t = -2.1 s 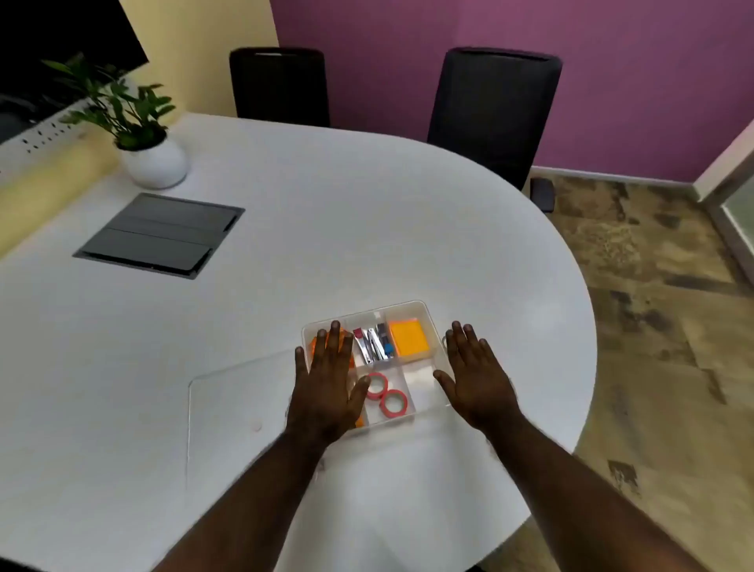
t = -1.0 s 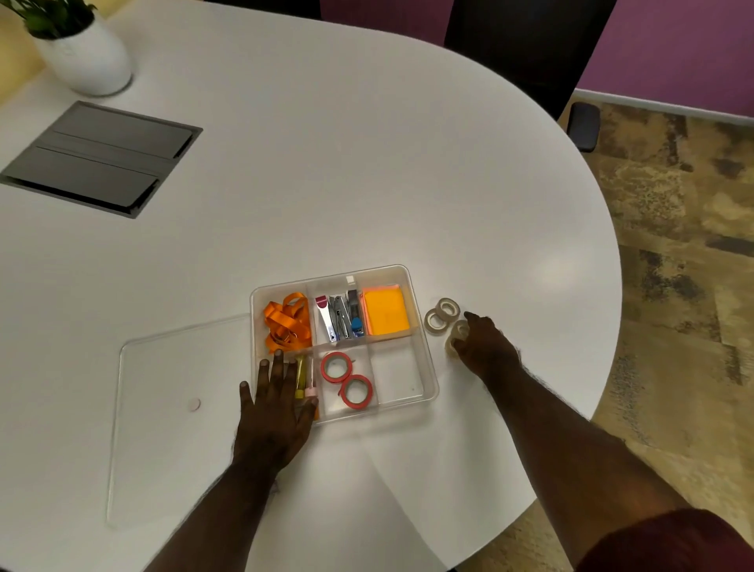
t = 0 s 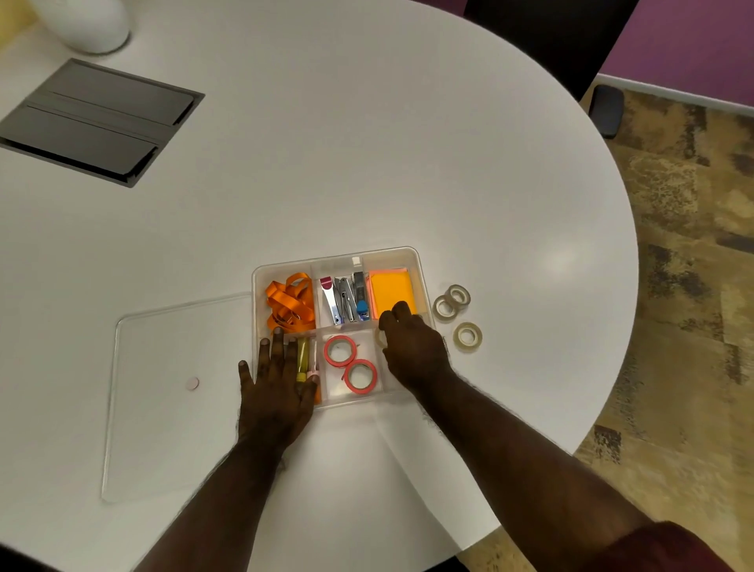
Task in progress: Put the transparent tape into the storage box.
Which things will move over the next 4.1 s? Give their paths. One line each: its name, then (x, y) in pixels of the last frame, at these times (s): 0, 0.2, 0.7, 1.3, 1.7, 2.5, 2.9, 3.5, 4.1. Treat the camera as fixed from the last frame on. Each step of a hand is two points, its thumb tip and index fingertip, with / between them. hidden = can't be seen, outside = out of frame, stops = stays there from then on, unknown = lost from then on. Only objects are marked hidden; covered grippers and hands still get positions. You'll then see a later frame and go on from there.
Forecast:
transparent tape roll: (404, 334) (386, 345) stops
transparent tape roll: (468, 337) (468, 337) (463, 330) (457, 322) (400, 361) stops
transparent tape roll: (458, 296) (458, 296) (458, 296) (458, 296) (458, 296) (455, 298) (440, 299) (397, 370) (394, 371)
right hand: (391, 355)/(388, 322) (393, 359)/(390, 328) (432, 319)/(425, 307) (451, 338)/(464, 308) (399, 371)/(405, 342) (460, 310)/(454, 288) (431, 318)/(436, 287) (385, 368)/(404, 339) (446, 326)/(447, 305)

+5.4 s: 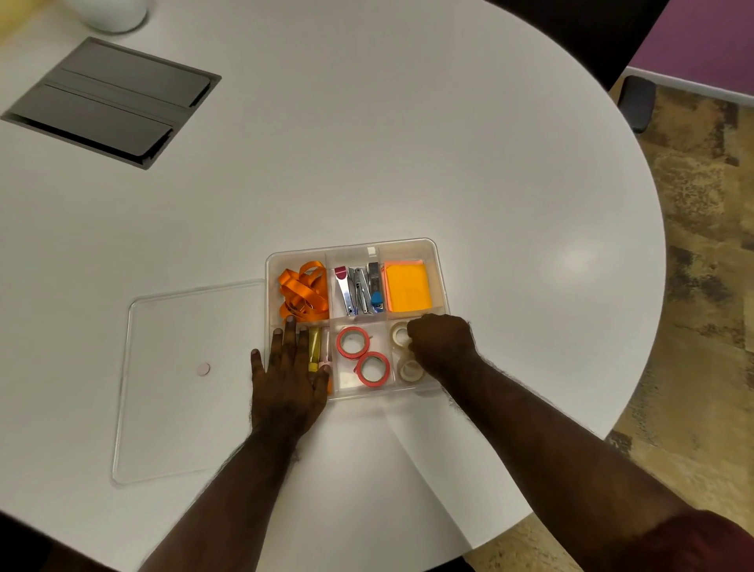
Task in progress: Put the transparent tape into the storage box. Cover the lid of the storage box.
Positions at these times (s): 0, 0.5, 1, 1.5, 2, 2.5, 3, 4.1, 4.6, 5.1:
transparent tape roll: hidden hidden hidden (428, 354) (414, 360) (408, 360) (407, 363) hidden (410, 364) (410, 364)
left hand: (326, 368)/(304, 332) (324, 370)/(303, 335) (324, 368)/(304, 333) (325, 369)/(304, 334) (325, 368)/(303, 333) (326, 368)/(304, 332) (325, 368)/(303, 333) (258, 376)/(238, 335) (131, 445)/(106, 432) (110, 441)/(118, 438)
right hand: (417, 345)/(418, 333) (422, 324)/(424, 322) (428, 329)/(426, 323) (437, 332)/(435, 327) (429, 352)/(431, 348) (417, 347)/(425, 344) (428, 368)/(427, 356) (347, 344)/(343, 317) (248, 441)/(237, 411) (254, 461)/(246, 424)

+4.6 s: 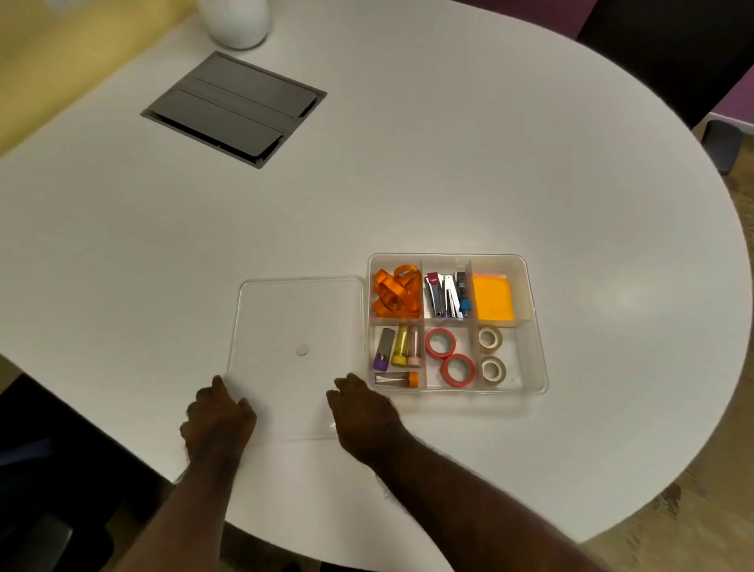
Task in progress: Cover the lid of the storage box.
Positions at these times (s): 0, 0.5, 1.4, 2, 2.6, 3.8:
clear plastic box lid: (300, 354) (299, 351) (391, 258) (455, 326) stops
left hand: (240, 408)/(218, 393) (222, 401)/(229, 400) (317, 315)/(321, 320) (402, 411)/(413, 400) (389, 386)/(384, 364) (369, 362)/(373, 356)
right hand: (350, 418)/(338, 390) (348, 438)/(339, 404) (537, 234)/(504, 248) (545, 328)/(545, 314) (531, 322)/(535, 309) (517, 241)/(512, 267)

